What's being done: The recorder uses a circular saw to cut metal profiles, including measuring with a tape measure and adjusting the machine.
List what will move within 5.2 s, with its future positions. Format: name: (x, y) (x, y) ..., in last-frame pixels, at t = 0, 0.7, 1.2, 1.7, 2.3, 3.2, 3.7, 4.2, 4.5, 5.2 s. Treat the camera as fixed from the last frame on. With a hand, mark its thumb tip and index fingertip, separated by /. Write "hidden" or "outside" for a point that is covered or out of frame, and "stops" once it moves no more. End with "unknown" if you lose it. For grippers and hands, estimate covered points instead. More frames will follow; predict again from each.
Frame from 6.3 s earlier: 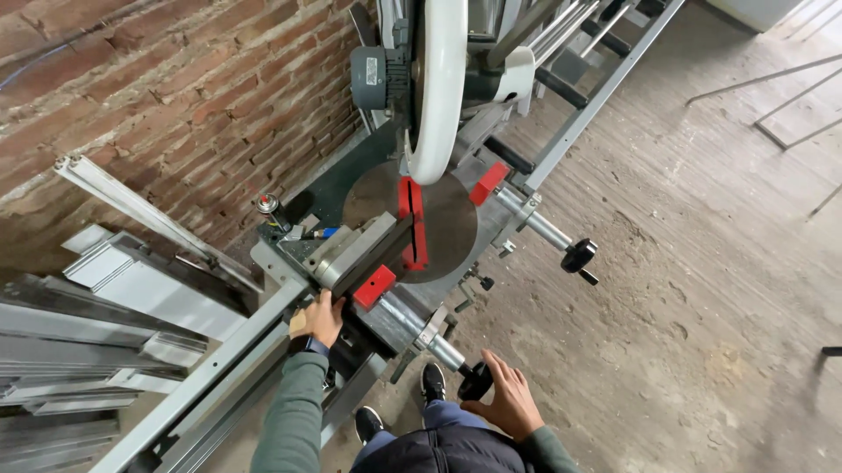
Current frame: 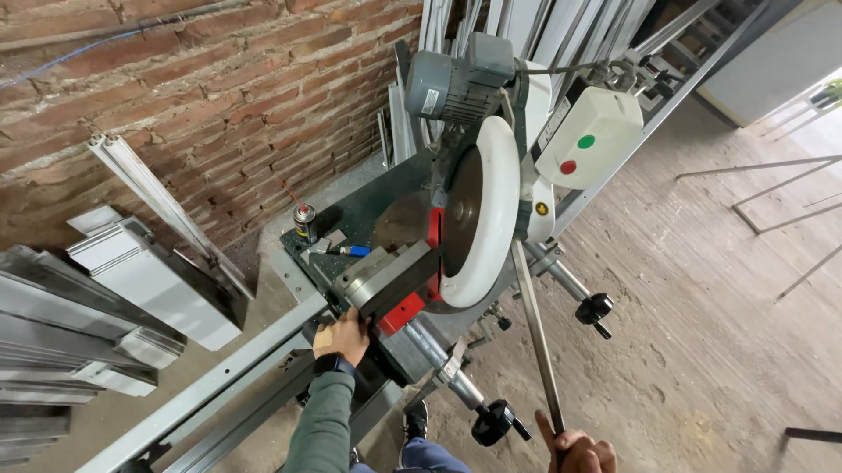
circular saw head with white guard and lever: (487, 204) (482, 206) (478, 212) (495, 166) (523, 132) hidden hidden (532, 119) (553, 126) hidden
dark metal profile: (355, 319) (352, 315) (350, 316) (351, 314) (347, 316) (344, 311) (344, 310) (344, 304) (332, 314) outside
left hand: (367, 321)/(355, 321) (364, 317)/(352, 316) (363, 318)/(351, 316) (360, 318)/(348, 316) (358, 314)/(343, 316) (357, 312)/(344, 312) (359, 312)/(345, 311) (357, 308)/(343, 308) (346, 310)/(334, 310) (302, 373)/(302, 365)
right hand: (590, 445)/(590, 468) (551, 443)/(557, 462) (529, 440)/(531, 458) (669, 367)/(700, 386) (790, 166)/(792, 180) unknown

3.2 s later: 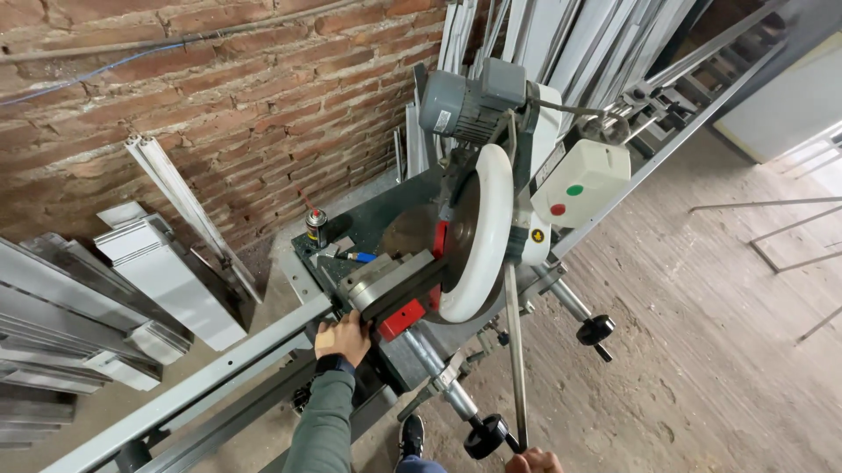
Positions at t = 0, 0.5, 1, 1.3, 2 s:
circular saw head with white guard and lever: hidden hidden (539, 143) (557, 149) hidden
dark metal profile: (355, 321) (355, 320) (356, 314) (343, 323) outside
left hand: (368, 322)/(355, 322) (369, 323)/(356, 321) (367, 319)/(354, 318) (357, 320)/(345, 319) (311, 375)/(312, 367)

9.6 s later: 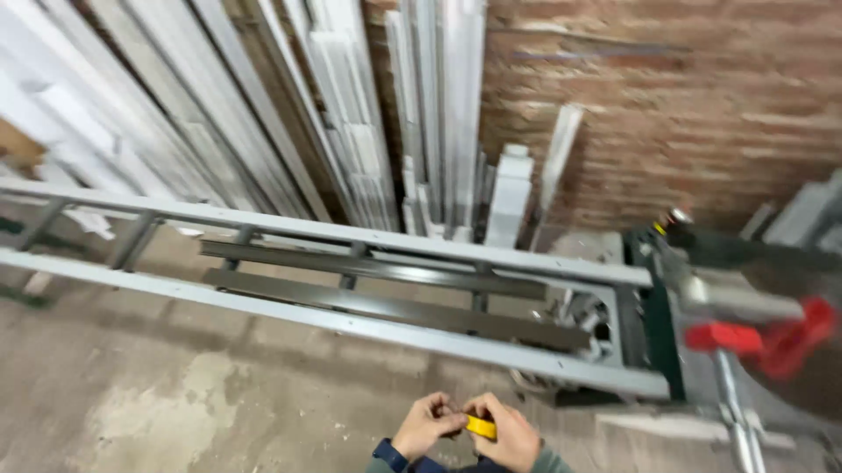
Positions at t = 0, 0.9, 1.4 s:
yellow tape measure: (480, 427) (355, 276) (368, 285)
left hand: (460, 411)/(454, 404) (213, 251)/(211, 248) (223, 258)/(228, 258)

